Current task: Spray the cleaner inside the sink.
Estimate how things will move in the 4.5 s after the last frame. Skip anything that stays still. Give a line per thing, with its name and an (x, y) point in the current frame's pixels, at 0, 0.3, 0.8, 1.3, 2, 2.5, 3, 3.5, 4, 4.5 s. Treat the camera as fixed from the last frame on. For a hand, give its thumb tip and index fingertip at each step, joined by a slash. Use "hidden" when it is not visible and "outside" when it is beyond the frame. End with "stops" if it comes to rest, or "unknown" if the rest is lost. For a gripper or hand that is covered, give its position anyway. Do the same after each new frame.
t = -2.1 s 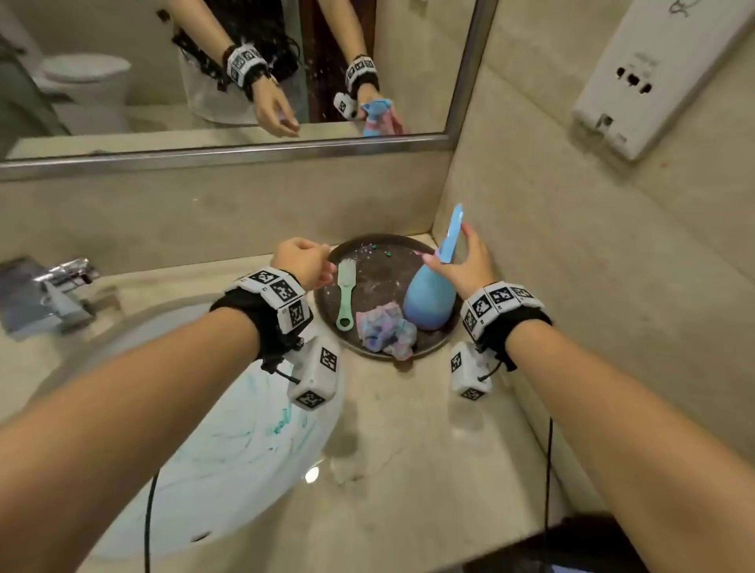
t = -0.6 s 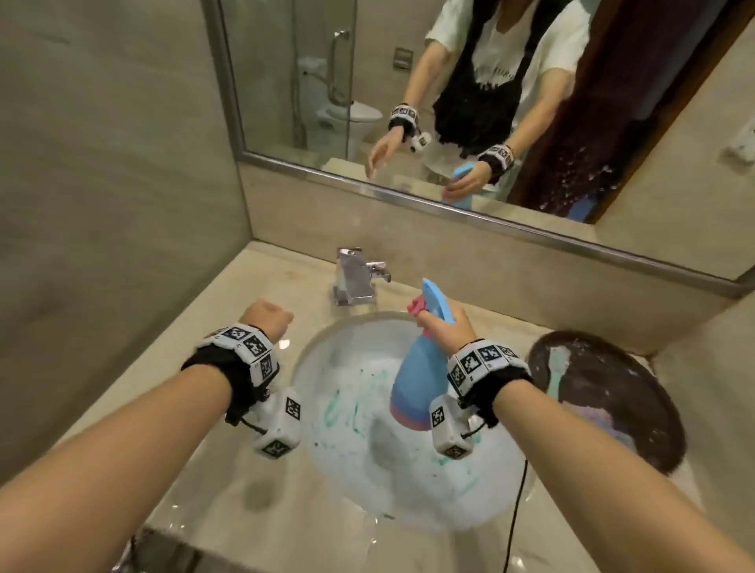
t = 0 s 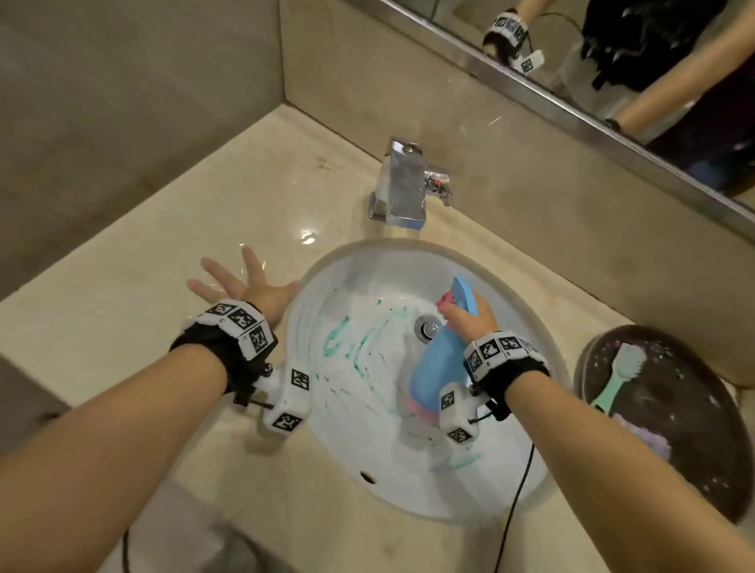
blue spray bottle: (442, 354) (432, 351) (415, 353) (406, 362) (404, 388) (417, 411) (433, 422) (427, 417) (476, 381) (499, 335)
left hand: (304, 280)/(251, 249) (305, 278)/(250, 249) (305, 276)/(251, 249) (304, 276)/(251, 249) (260, 330)/(222, 284) (247, 362)/(212, 319) (257, 363)/(226, 328) (260, 359)/(229, 329) (362, 321)/(347, 284) (509, 369)/(541, 301)
right hand: (444, 307)/(443, 303) (438, 304)/(438, 297) (407, 309)/(403, 303) (383, 323)/(380, 317) (361, 363)/(358, 352) (370, 406)/(363, 384) (385, 412)/(378, 395) (384, 402)/(378, 384) (457, 333)/(452, 310) (498, 276)/(551, 259)

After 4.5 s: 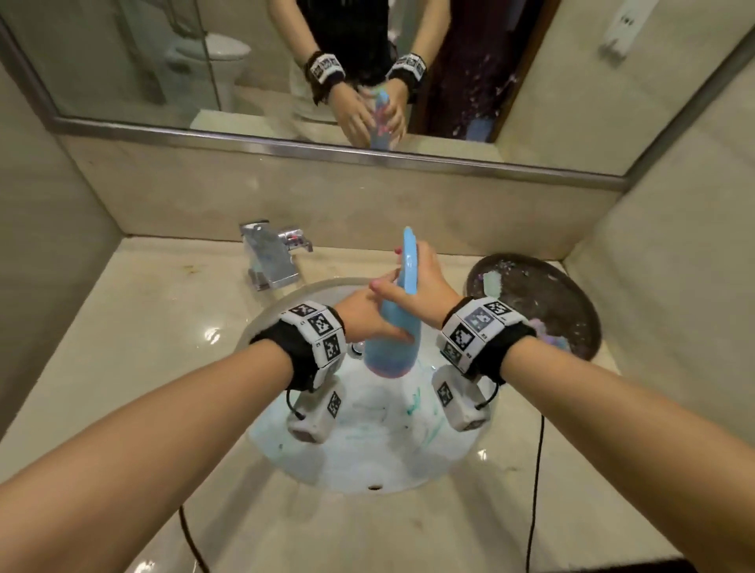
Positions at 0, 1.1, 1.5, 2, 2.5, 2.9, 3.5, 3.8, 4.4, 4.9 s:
blue spray bottle: (395, 319) (366, 372) (365, 380) (365, 382) (363, 394) (355, 413) (341, 401) (335, 394) (342, 379) (333, 361)
left hand: (413, 337)/(409, 280) (403, 351)/(403, 342) (399, 368)/(405, 354) (389, 370)/(395, 365) (389, 392)/(395, 389) (379, 417)/(385, 410) (364, 399)/(369, 396) (357, 391)/(362, 383) (364, 367)/(370, 359) (355, 340)/(357, 332)
right hand: (369, 282)/(397, 251) (484, 406)/(511, 399) (469, 415)/(512, 393) (466, 420)/(511, 393) stops

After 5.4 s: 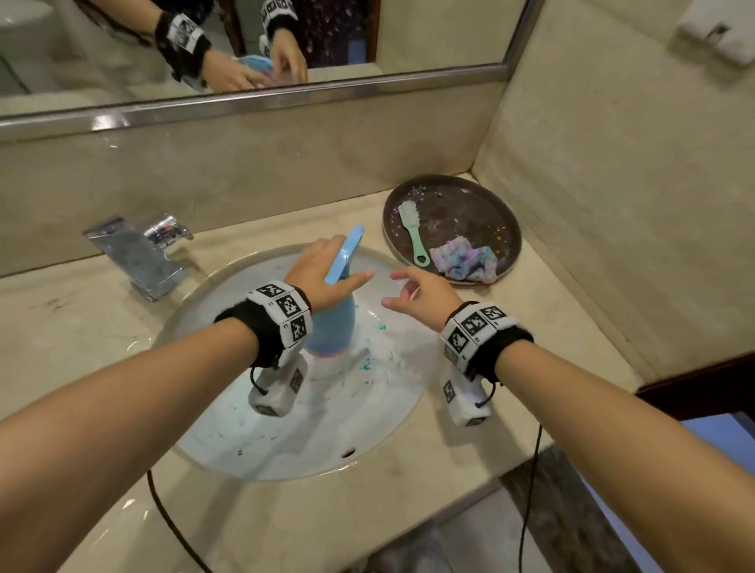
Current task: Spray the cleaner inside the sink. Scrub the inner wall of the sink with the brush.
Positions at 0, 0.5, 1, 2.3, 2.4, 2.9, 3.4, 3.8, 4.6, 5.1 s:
blue spray bottle: (334, 307) (406, 223) (474, 190) (494, 213) stops
light green scrub brush: (414, 232) (414, 232) (414, 232) (414, 232) (414, 232) (412, 225) (366, 194) (280, 274) (246, 302) (263, 298)
left hand: (376, 269)/(353, 260) (479, 155)/(434, 169) (423, 178)/(395, 166) (370, 213)/(358, 225) (345, 222)/(336, 237) (277, 273)/(280, 293) (225, 276)/(222, 294) (142, 362)/(114, 357) (172, 360)/(113, 353) (175, 361)/(111, 353)
right hand: (381, 299)/(390, 276) (401, 227)/(413, 187) (476, 195)/(487, 166) (444, 219)/(459, 229) (428, 224)/(435, 235) (414, 244)/(422, 242) (378, 200)/(376, 202) (289, 279)/(298, 284) (259, 296)/(266, 299) (275, 289)/(291, 292)

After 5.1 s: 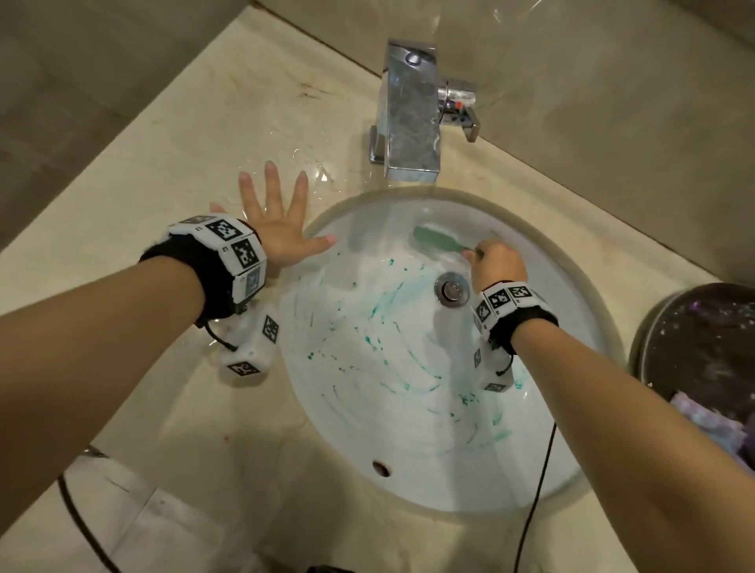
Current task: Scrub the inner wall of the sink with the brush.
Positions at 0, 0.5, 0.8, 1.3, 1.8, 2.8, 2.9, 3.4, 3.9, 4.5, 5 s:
light green scrub brush: (449, 245) (451, 252) (430, 229) (399, 233) (387, 235) (406, 240) (406, 229) (464, 239) (484, 241) (418, 250) (368, 269)
left hand: (339, 236)/(305, 177) (339, 241)/(305, 176) (340, 245)/(304, 176) (338, 246)/(304, 175) (328, 239)/(303, 173) (334, 248)/(303, 171) (335, 250)/(304, 172) (336, 251)/(304, 172) (334, 252)/(303, 171) (336, 252)/(303, 169) (287, 274)/(278, 182)
right hand: (468, 249)/(477, 264) (469, 254)/(478, 266) (446, 230)/(458, 246) (416, 230)/(427, 246) (404, 229)/(418, 242) (420, 241)/(433, 258) (424, 230)/(435, 248) (483, 244)/(489, 260) (501, 251)/(507, 271) (428, 258)/(433, 282) (368, 276)/(372, 284)

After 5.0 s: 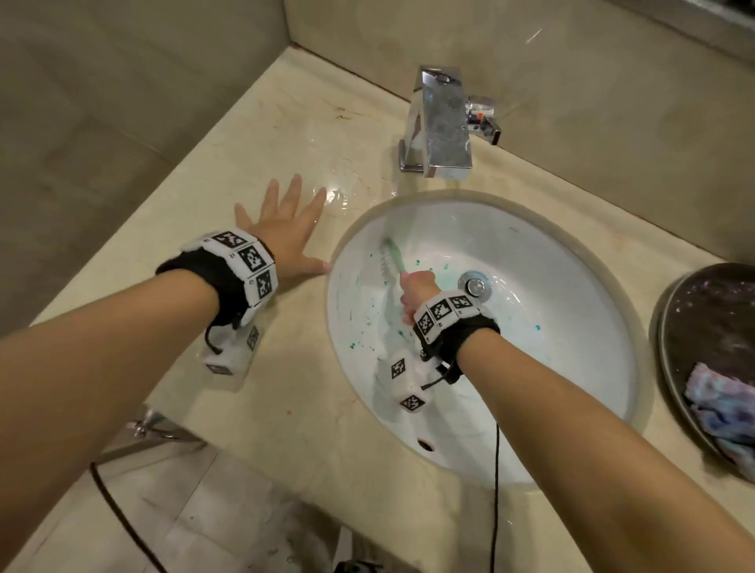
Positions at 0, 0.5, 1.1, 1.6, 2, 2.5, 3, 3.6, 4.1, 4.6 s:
light green scrub brush: (399, 267) (371, 290) (381, 262) (379, 261) (377, 265) (378, 268) (377, 268) (368, 298) (374, 305) (371, 318)
left hand: (333, 269)/(323, 189) (329, 284)/(325, 217) stops
right hand: (399, 273)/(401, 282) (371, 301)/(369, 288) (374, 279)/(373, 266) (375, 267)/(376, 262) (372, 272)/(371, 266) (373, 275)/(370, 275) (370, 281)/(368, 273) (366, 315)/(367, 299) (366, 321)/(367, 297) (372, 332)/(368, 305)

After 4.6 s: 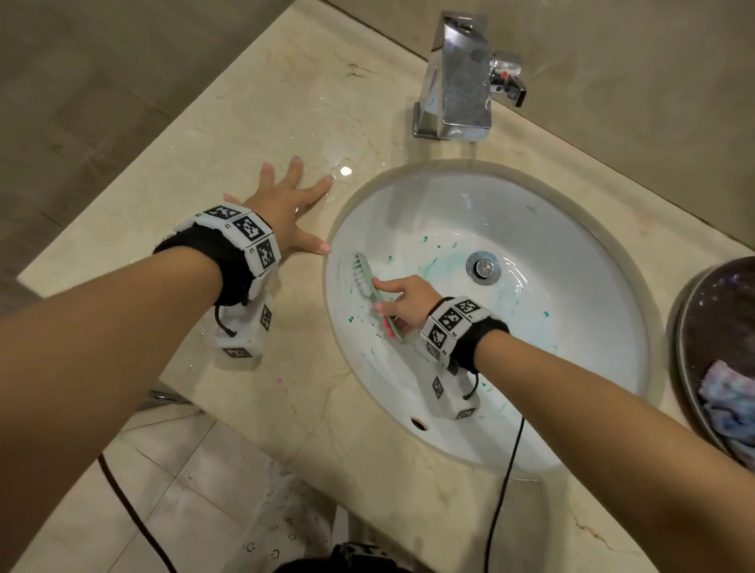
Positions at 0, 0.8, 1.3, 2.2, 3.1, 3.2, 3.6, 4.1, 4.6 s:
light green scrub brush: (373, 292) (362, 297) (363, 299) (377, 274) (370, 307) (360, 299) (371, 311) (370, 327) (377, 335)
right hand: (373, 306)/(371, 279) (363, 313)/(359, 286) (368, 315)/(361, 289) (377, 287)/(380, 262) (369, 316)/(368, 290) (360, 310)/(360, 283) (371, 322)/(367, 294) (372, 341)/(362, 310) (379, 346)/(370, 314)

